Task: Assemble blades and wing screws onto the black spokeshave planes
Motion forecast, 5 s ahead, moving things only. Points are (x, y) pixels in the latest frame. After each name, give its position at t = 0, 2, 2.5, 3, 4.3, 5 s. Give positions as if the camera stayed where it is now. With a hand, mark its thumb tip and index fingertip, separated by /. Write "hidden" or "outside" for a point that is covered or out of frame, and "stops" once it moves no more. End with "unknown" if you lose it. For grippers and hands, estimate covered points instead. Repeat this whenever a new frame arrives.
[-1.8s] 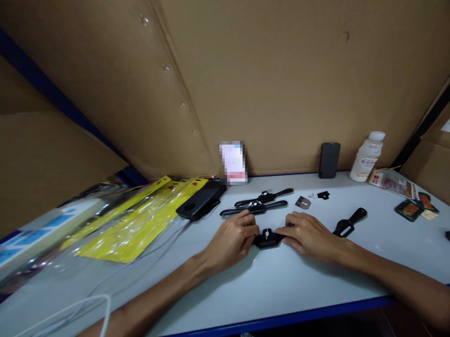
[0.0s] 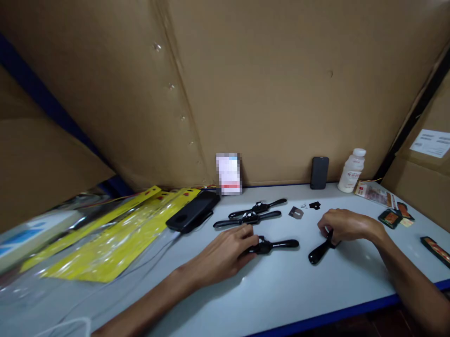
black spokeshave plane: (262, 246) (255, 220) stops
black spokeshave plane: (332, 240) (277, 243) (277, 243) (277, 243) (277, 244) (270, 262)
slotted steel blade: (296, 213) (296, 211) (298, 212) (299, 211) (275, 231) (272, 235)
right hand: (340, 241)/(328, 240) (297, 214)/(299, 211) (297, 213)/(298, 209) (298, 217)/(299, 212) (293, 249)/(286, 238) (289, 262)/(286, 259)

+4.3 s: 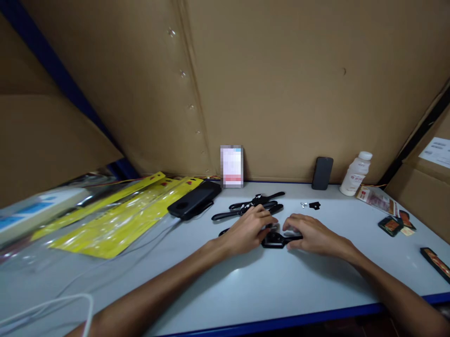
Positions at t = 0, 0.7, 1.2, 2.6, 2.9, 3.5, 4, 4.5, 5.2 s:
black spokeshave plane: (274, 241) (265, 257) (266, 256) (267, 254) (268, 246) stops
slotted steel blade: (273, 227) (269, 231) (267, 242) (266, 248) (268, 240) (266, 244) (275, 240) (268, 240) (268, 239)
left hand: (269, 229)/(279, 227) (268, 239)/(274, 229) (268, 235)/(262, 237) (265, 243)/(262, 245) (267, 230)/(268, 230) (256, 237)/(271, 240) (271, 234)/(271, 239) (270, 230)/(268, 236) (268, 231)/(269, 237)
right hand: (289, 247)/(283, 235) (284, 259)/(281, 256) (286, 257)/(283, 254) (287, 250)/(290, 250) (288, 247)/(289, 247) (288, 247)/(288, 246) (289, 247)/(289, 246) (288, 247)/(289, 247) (294, 240)/(292, 244)

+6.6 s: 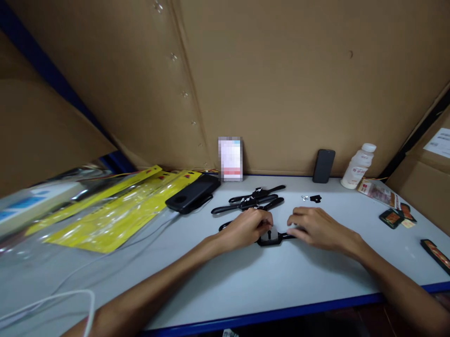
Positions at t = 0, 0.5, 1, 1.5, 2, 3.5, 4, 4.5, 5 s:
small black cap plate: (315, 198) (315, 198) (294, 208) (272, 214) (268, 235) stops
small silver wing screw: (304, 198) (304, 198) (304, 198) (304, 198) (304, 198) (279, 224) (271, 224) stops
left hand: (268, 227)/(270, 233) (270, 211)/(271, 216) (271, 213)/(272, 218) (271, 211)/(271, 216) (271, 220)/(276, 218) (279, 225)/(273, 230) (269, 221)/(268, 229) (270, 228)/(268, 235) (269, 226)/(266, 234)
right hand: (289, 229)/(290, 230) (323, 199)/(319, 196) (296, 211)/(301, 213) (283, 229)/(284, 230) (294, 221)/(294, 222) (281, 222)/(284, 229) (285, 239)/(287, 233) (286, 241)/(287, 238) (285, 241)/(285, 240)

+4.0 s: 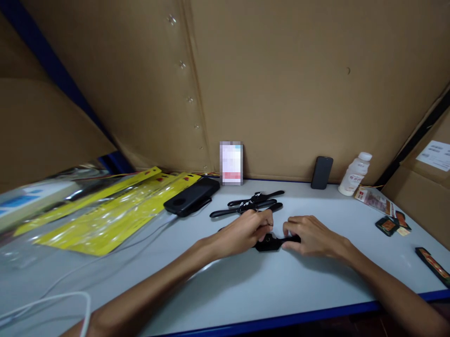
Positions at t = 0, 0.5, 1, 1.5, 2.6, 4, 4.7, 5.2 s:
left hand: (268, 226)/(268, 234) (269, 233)/(267, 241) (268, 231)/(265, 240) (270, 232)/(267, 241) (261, 234)/(263, 239) (260, 232)/(271, 241) (262, 228)/(275, 233) (269, 230)/(269, 229)
right hand: (284, 245)/(286, 239) (285, 246)/(286, 244) (284, 247)/(284, 246) (283, 247)/(281, 246) (276, 253)/(280, 245) (278, 246)/(282, 243) stops

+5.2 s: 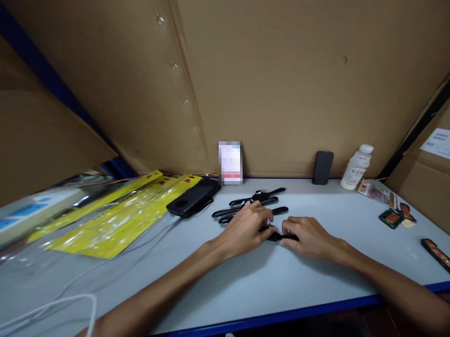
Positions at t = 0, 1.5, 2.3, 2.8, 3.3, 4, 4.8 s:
left hand: (271, 227)/(271, 226) (266, 228)/(270, 236) (273, 228)/(274, 225) (267, 227)/(284, 227) (263, 224)/(285, 214) (261, 225)/(285, 215) (259, 222)/(274, 218)

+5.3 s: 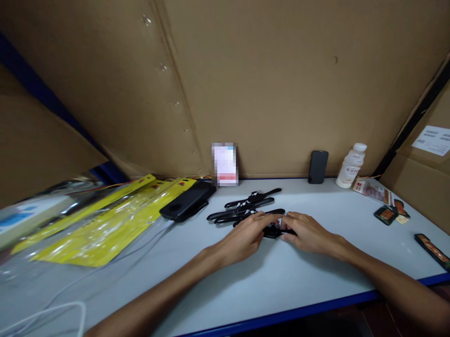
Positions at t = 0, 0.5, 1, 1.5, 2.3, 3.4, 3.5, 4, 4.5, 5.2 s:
left hand: (254, 233)/(284, 219) (253, 231)/(282, 214) (253, 224)/(273, 212) (253, 224)/(271, 219) (255, 225)/(276, 212) (253, 232)/(281, 216) (254, 232)/(282, 216) (262, 226)/(274, 225) (257, 226)/(271, 236) (256, 225)/(279, 222)

